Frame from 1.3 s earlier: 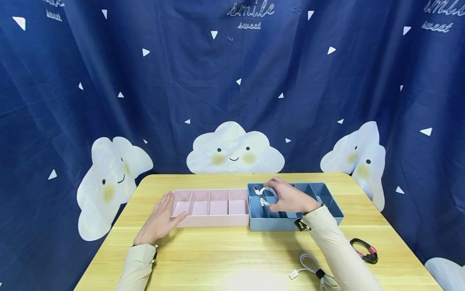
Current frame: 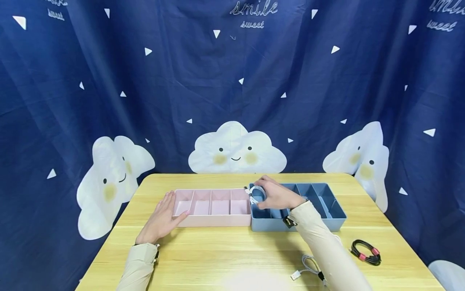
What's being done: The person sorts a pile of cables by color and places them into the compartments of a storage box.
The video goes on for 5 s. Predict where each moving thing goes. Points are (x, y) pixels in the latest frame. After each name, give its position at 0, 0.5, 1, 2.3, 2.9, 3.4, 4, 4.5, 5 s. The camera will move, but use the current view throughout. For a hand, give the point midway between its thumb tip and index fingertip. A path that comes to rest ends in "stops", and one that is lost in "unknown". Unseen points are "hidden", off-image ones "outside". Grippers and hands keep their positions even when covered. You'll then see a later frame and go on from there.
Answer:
small coiled white cable: (256, 195) (253, 195) (248, 196) (243, 197) (242, 197) stops
right hand: (254, 195) (250, 196) (246, 197) (241, 198) (240, 200) stops

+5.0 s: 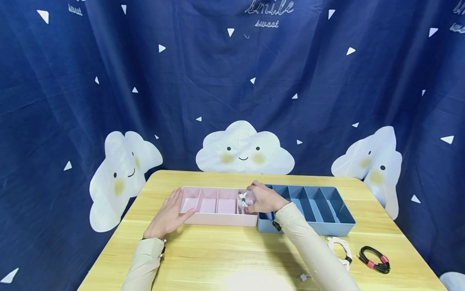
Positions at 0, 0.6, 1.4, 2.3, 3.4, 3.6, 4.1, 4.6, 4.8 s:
right hand: (245, 201) (244, 202) (244, 201) (246, 200) (260, 198) (263, 198) (270, 198) (281, 198) (285, 198)

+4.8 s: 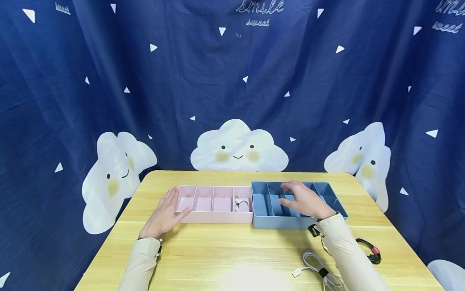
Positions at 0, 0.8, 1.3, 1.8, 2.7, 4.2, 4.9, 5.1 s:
right hand: (279, 195) (297, 195) (312, 199) (326, 205) (343, 216) (360, 234) (362, 240) (363, 243)

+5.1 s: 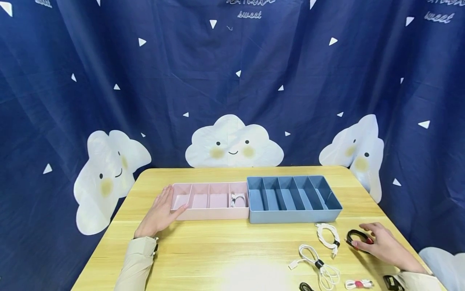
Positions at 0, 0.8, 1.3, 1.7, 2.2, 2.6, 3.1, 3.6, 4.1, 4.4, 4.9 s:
coiled black cable with red ties: (360, 240) (360, 240) (360, 240) (360, 240) (360, 238) (359, 236) (357, 235) (355, 233) (353, 231) (351, 229) (349, 227)
right hand: (356, 235) (359, 241) (359, 242) (359, 243) (359, 241) (358, 240) (355, 238) (353, 236) (351, 234) (350, 232) (347, 230)

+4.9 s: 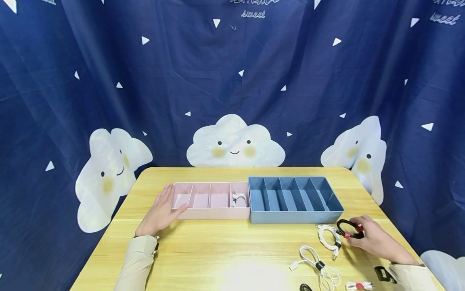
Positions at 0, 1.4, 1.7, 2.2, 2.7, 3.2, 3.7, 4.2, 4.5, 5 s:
coiled black cable with red ties: (350, 229) (343, 221) (343, 221) (341, 219) (338, 217) (334, 214) (328, 210) (321, 207) (318, 205) (312, 202)
right hand: (349, 232) (341, 225) (341, 225) (340, 222) (337, 220) (332, 216) (326, 213) (319, 211) (315, 208) (309, 205)

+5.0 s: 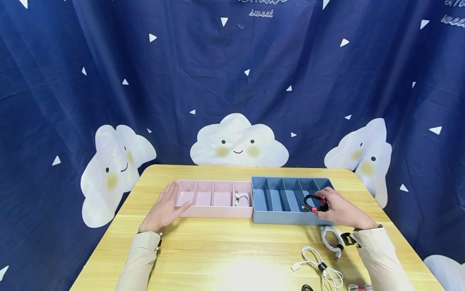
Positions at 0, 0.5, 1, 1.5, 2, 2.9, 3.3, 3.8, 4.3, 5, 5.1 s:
coiled black cable with red ties: (315, 204) (313, 201) (308, 199) (302, 196) (297, 193) (288, 190) (285, 189) (281, 188) (278, 188) (273, 187) (273, 187)
right hand: (313, 206) (309, 204) (305, 200) (300, 198) (295, 195) (286, 192) (282, 191) (279, 190) (276, 190) (272, 190) (271, 190)

